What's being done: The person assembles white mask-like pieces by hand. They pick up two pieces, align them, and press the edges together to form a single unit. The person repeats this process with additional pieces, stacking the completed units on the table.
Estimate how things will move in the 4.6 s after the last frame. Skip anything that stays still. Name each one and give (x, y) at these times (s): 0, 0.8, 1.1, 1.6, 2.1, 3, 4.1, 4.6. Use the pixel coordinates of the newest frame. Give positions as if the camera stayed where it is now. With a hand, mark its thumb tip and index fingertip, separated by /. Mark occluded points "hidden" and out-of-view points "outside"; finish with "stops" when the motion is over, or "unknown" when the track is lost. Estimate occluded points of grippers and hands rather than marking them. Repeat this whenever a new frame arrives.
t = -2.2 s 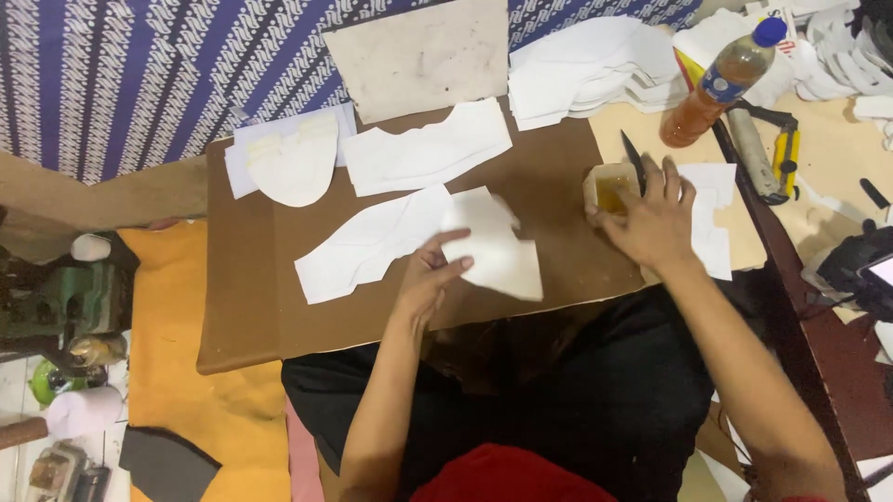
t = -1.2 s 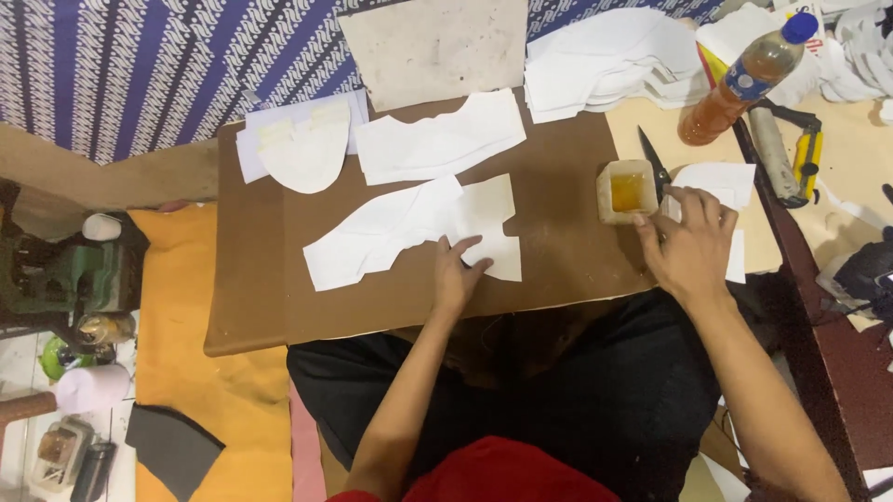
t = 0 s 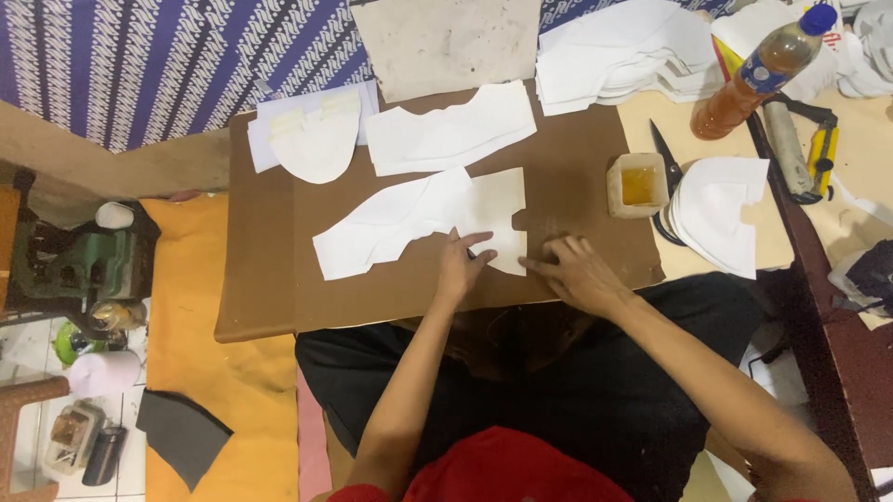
white rounded U-shaped piece with notch: (494, 220) (495, 222) (495, 221) (495, 221) (497, 220) (492, 224) (317, 151) (315, 150)
left hand: (495, 253)/(491, 235) (495, 254)/(492, 237) (496, 254)/(492, 237) (495, 254)/(492, 237) (496, 253)/(492, 236) (478, 237)/(445, 205) (335, 171)/(316, 184) (470, 227)/(471, 200)
right hand: (548, 278)/(525, 268) (542, 285)/(530, 270) (539, 289)/(533, 271) (540, 284)/(525, 264) (524, 276)/(527, 250) (527, 306)/(531, 285) (564, 259)/(575, 240) (639, 247)/(656, 229)

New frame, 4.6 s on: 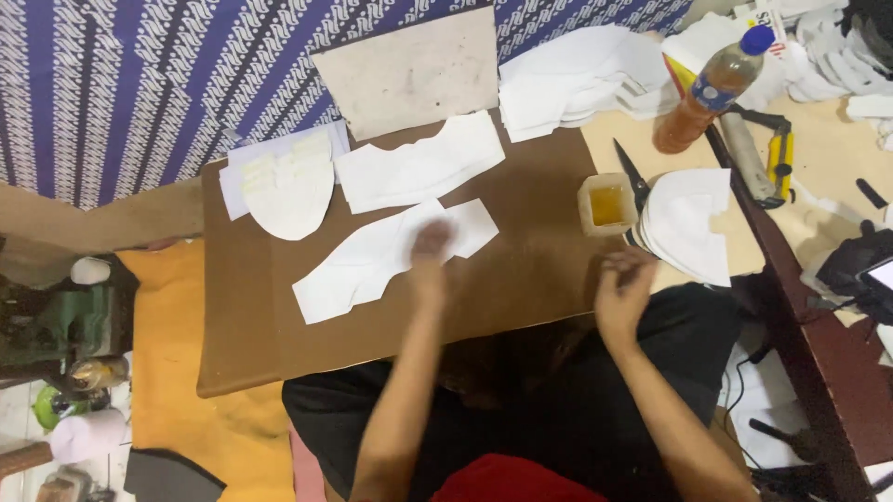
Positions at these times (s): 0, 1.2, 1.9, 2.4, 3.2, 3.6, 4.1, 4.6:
long white scalloped piece: (421, 165) (421, 165) (421, 163) (411, 129) (438, 284) stops
left hand: (450, 259)/(448, 232) (604, 237)/(580, 167) (449, 180)/(425, 147) (377, 129)/(380, 101) (392, 306)/(401, 282) (334, 194)/(324, 189) (327, 148)/(301, 146) (336, 197)/(301, 199)
right hand: (616, 267)/(629, 249) (592, 256)/(598, 248) (588, 255)/(594, 243) (573, 257)/(589, 259) (488, 287)/(521, 230) (531, 248)/(554, 232) (537, 247)/(556, 240) (539, 249)/(553, 244)

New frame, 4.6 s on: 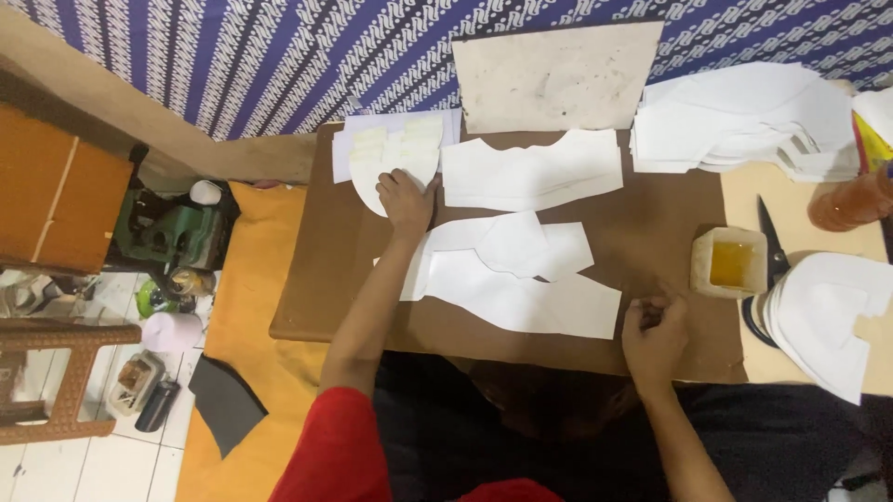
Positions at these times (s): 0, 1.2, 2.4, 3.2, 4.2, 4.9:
white rounded U-shaped piece with notch: (392, 167) (432, 210) (707, 303) (681, 292) (685, 298) (685, 302)
long white scalloped piece: (518, 297) (518, 297) (507, 294) (513, 314) (515, 314) (521, 321)
left hand: (435, 183)/(402, 177) (414, 263)/(390, 265) (590, 320)/(601, 280) (607, 321)/(605, 299) (600, 304)/(604, 298) (601, 316)/(612, 310)
right hand: (639, 297)/(657, 296) (624, 312)/(611, 292) (652, 320)/(708, 301) (630, 313)/(679, 290) (636, 320)/(684, 291) (633, 324)/(683, 295)

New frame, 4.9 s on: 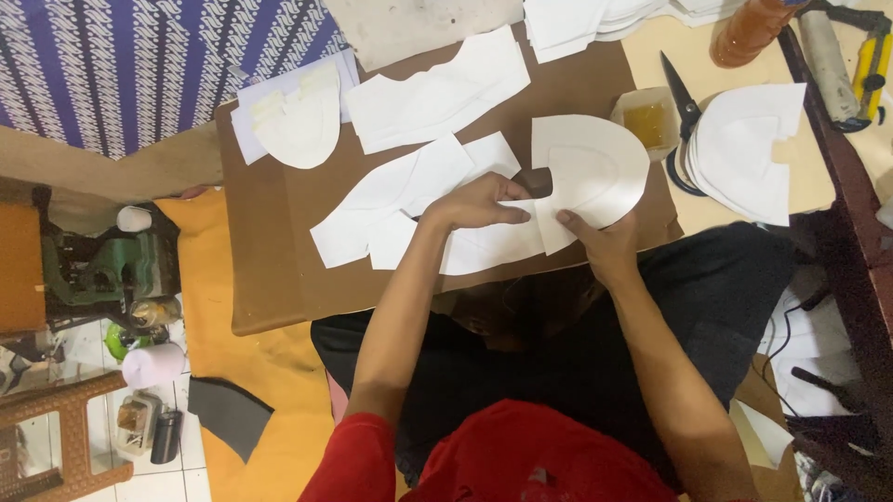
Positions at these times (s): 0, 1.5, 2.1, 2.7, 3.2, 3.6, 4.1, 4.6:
white rounded U-shaped piece with notch: (593, 176) (596, 176) (582, 183) (587, 180) (580, 185) (577, 150) stops
left hand: (525, 215)/(537, 207) (540, 211)/(540, 214) (538, 201)/(536, 206) (536, 200)/(535, 206) (548, 210)/(541, 200) (543, 176)/(542, 167) (526, 220)/(530, 208) (525, 228)/(542, 207)
right hand: (556, 214)/(596, 171) (555, 213)/(595, 175) (557, 220)/(573, 179) (555, 224)/(573, 182) (545, 235)/(563, 191) (541, 225)/(567, 179) (562, 195)/(589, 205) (538, 193)/(557, 198)

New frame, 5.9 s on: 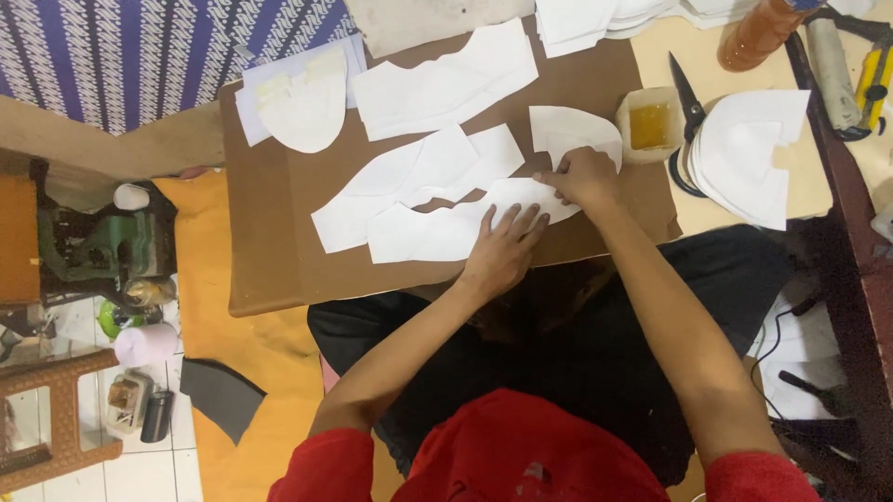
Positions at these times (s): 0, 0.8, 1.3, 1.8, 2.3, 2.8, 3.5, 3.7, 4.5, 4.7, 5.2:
white rounded U-shaped piece with notch: (582, 149) (582, 150) (587, 158) (588, 157) (588, 159) (589, 159) (571, 179) (580, 243) (586, 274) (595, 289) (576, 289)
long white scalloped piece: (458, 230) (458, 230) (459, 229) (461, 230) (461, 231) (462, 232) (453, 235) (440, 236) (470, 270) (457, 280) (475, 228)
left hand: (529, 249)/(549, 217) (547, 249)/(552, 221) (533, 235)/(552, 208) (536, 239)/(551, 214) (548, 223)/(548, 193) (549, 212)/(544, 179) (549, 196)/(545, 189) (553, 236)/(553, 227) (443, 227)/(415, 216) (426, 229)/(422, 201) (461, 199)/(491, 210)
right hand: (540, 175)/(558, 176) (543, 173)/(561, 173) (565, 240)/(562, 218) (556, 271)/(549, 240) (554, 282)/(552, 240) (556, 284)/(555, 237) (597, 226)/(640, 204) (583, 183)/(607, 184) (572, 279)/(577, 253) (576, 289)/(567, 248) (563, 279)/(567, 268)

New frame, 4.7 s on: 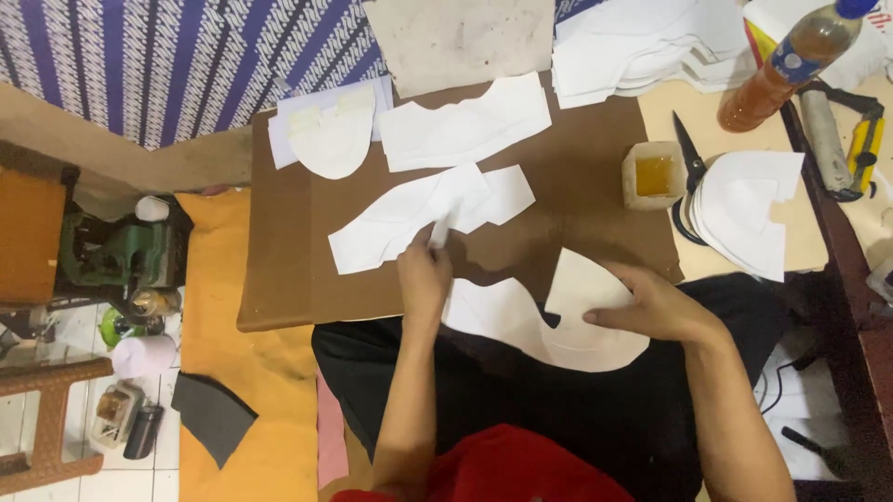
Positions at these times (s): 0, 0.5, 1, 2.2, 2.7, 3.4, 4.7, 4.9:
white rounded U-shaped piece with notch: (596, 318) (577, 317) (577, 300) (554, 295) (554, 296) (548, 298) (532, 287) (533, 288)
long white scalloped piece: (463, 303) (484, 253) (501, 257) (527, 203) (528, 204) (526, 207) (519, 201) (520, 201)
left hand: (436, 253)/(434, 227) (472, 226)/(500, 237) (493, 231)/(522, 241) (524, 241)/(532, 213) (525, 241)/(538, 218) (527, 269)/(530, 216) (517, 262)/(519, 217) (521, 265)/(522, 218)
right hand: (577, 317)/(570, 278) (565, 307)/(569, 297) (562, 283)/(555, 273) (564, 263)/(571, 263) (563, 262)/(570, 269) (558, 265)/(567, 267) (561, 258)/(565, 264) (559, 257)/(564, 263)

